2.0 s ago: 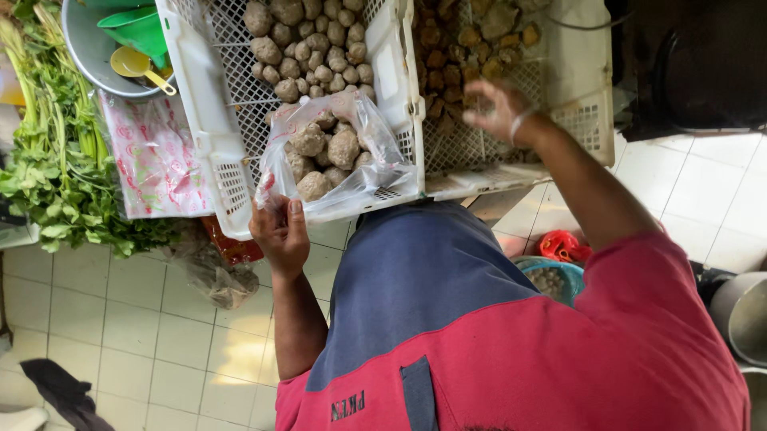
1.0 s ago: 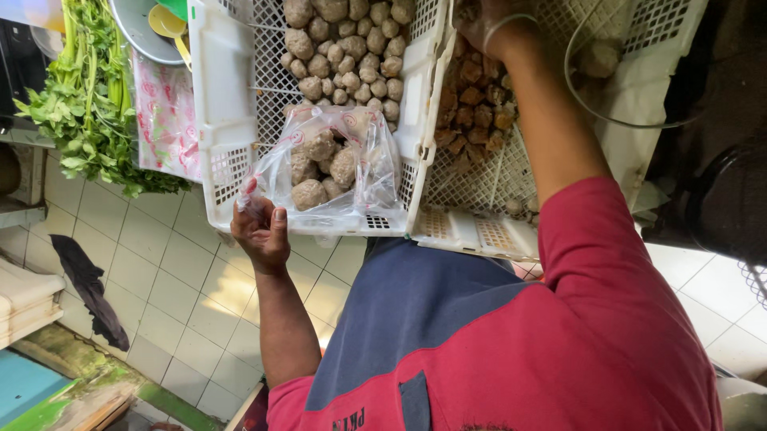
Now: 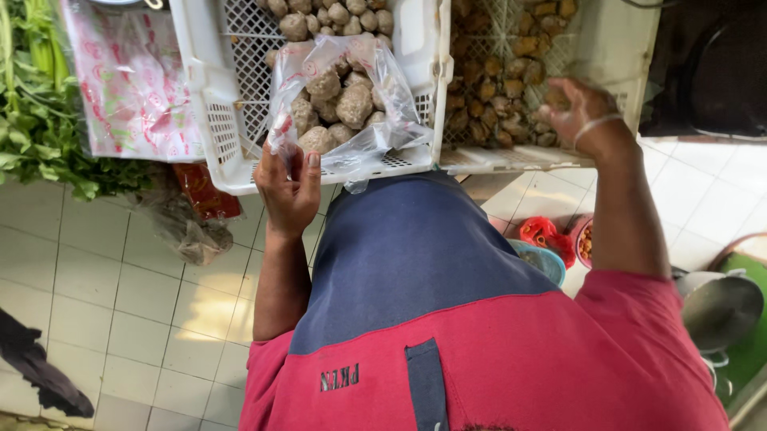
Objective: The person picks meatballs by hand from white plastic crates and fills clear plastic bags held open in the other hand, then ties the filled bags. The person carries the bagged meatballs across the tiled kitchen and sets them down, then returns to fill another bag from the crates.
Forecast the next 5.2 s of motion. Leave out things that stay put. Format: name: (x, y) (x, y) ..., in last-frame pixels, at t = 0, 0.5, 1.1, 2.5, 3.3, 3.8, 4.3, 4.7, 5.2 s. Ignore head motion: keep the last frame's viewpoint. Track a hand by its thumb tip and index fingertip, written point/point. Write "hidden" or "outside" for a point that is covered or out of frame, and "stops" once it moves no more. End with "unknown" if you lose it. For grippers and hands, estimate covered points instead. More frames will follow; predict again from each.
left hand: (313, 153)/(289, 123) (305, 156)/(285, 129) (298, 160)/(278, 141) (306, 161)/(280, 131) (304, 165)/(278, 137) stops
right hand: (549, 114)/(558, 87) (545, 123)/(569, 76) (464, 41)/outside (469, 65)/(481, 24) (516, 94)/(517, 60) (530, 87)/(523, 51) (526, 108)/(527, 74) (497, 86)/(509, 53) (478, 148)/(472, 123)

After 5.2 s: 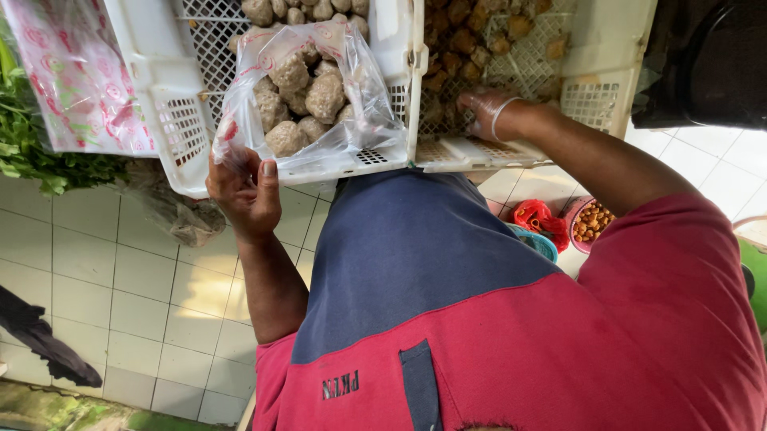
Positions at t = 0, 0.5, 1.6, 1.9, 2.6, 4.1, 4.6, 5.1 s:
clear plastic bag of meatballs: (307, 96) (305, 95) (295, 101) (284, 101) (307, 103) (298, 99) (305, 94) (308, 96)
left hand: (269, 158)/(236, 131) (267, 155)/(233, 125) (267, 151)/(229, 111) (260, 150)/(229, 98) (256, 156)/(228, 107) (204, 163)/(201, 91) (211, 164)/(203, 93) (213, 166)/(204, 97)
right hand: (467, 134)/(461, 107) (434, 120)/(411, 114) (468, 134)/(467, 124) (458, 100)/(455, 108) (393, 136)/(391, 140) (489, 13)/(490, 1) (467, 65)/(460, 42) outside

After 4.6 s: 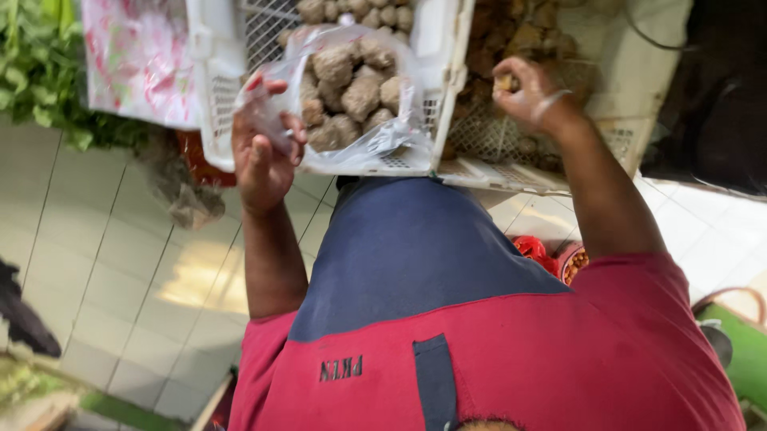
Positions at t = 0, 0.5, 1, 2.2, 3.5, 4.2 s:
brown fried meatball: hidden hidden hidden hidden (548, 67) (469, 104)
left hand: (253, 142)/(255, 77) (253, 144)/(255, 80) (254, 146)/(255, 83) (260, 148)/(261, 82) (260, 156)/(266, 92) (295, 150)/(285, 95)
right hand: (495, 95)/(493, 74) (537, 17)/outside (491, 111)/(488, 91) (399, 113)/(385, 78) (548, 74)/(553, 52) (460, 116)/(453, 95)

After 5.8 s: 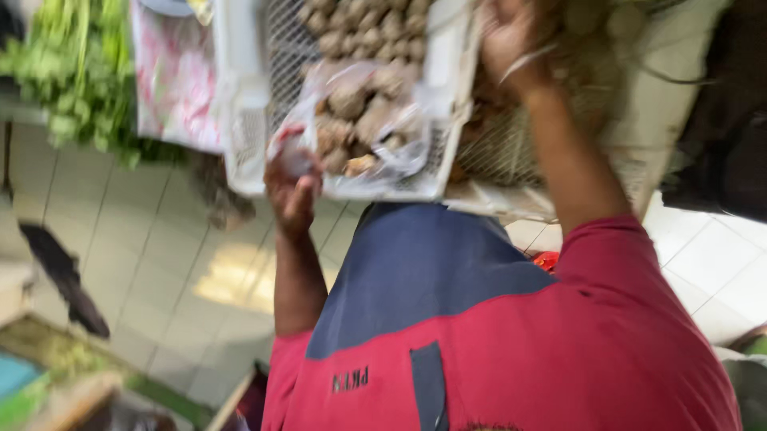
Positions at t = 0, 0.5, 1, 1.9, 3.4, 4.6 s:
clear plastic bag of meatballs: (362, 122) (347, 128) (352, 128) (354, 125) (350, 124) (346, 129)
left hand: (305, 182)/(286, 128) (316, 180)/(300, 123) (311, 186)/(302, 126) (305, 182)/(290, 125) (305, 184)/(292, 125) (309, 183)/(301, 123)
right hand: (464, 25)/(460, 23) (515, 35)/(506, 18) (496, 116)/(487, 88) (493, 54)/(498, 33) (521, 27)/outside (485, 76)/(482, 52)

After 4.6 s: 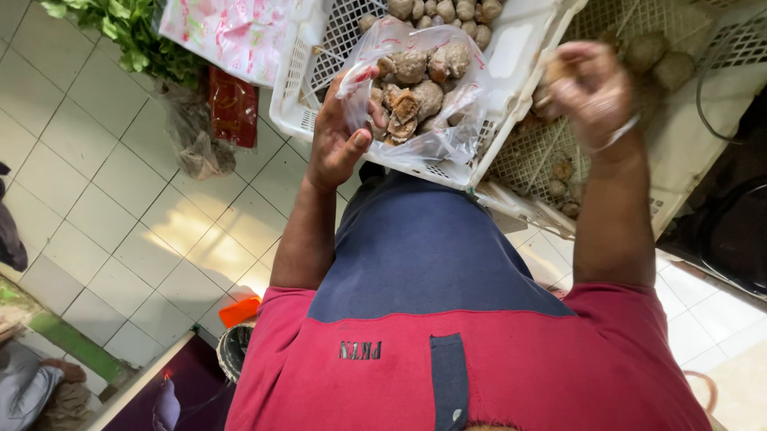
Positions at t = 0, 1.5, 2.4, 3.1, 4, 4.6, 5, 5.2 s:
left hand: (366, 136)/(368, 72) (356, 141)/(357, 73) (361, 140)/(366, 73) (353, 150)/(358, 82) (350, 144)/(347, 80) (359, 136)/(354, 72) (368, 147)/(371, 78) (368, 148)/(376, 86)
right hand: (552, 81)/(556, 58) (591, 38)/(604, 29) (477, 154)/(469, 126) (606, 99)/(615, 76) (526, 129)/(529, 93) (498, 126)/(499, 117) (545, 75)/(557, 60) (643, 77)/(648, 70)

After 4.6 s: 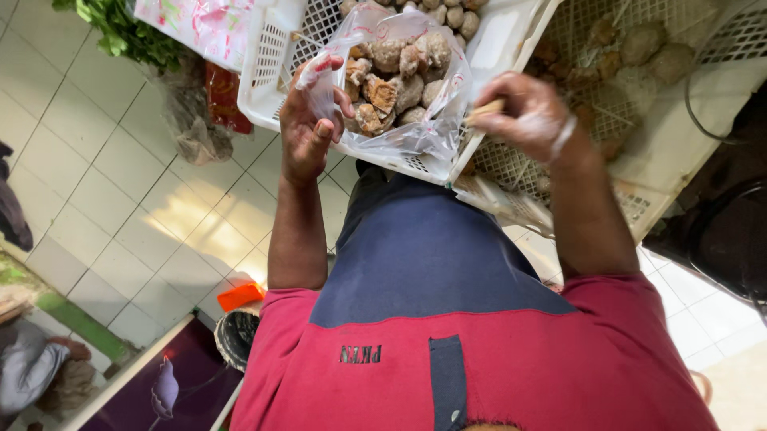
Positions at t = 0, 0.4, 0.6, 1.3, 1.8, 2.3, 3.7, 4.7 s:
left hand: (325, 126)/(325, 58) (334, 138)/(342, 66) (335, 139)/(346, 74) (336, 135)/(342, 67) (325, 132)/(328, 62) (327, 127)/(327, 59) (331, 131)/(338, 59) (334, 126)/(340, 63)
right hand: (478, 119)/(480, 109) (531, 66)/(543, 50) (641, 69)/(647, 62) (522, 94)/(529, 74) (589, 39)/(593, 30) (569, 61)/(573, 44) (486, 84)/(483, 49) (516, 101)/(515, 75)

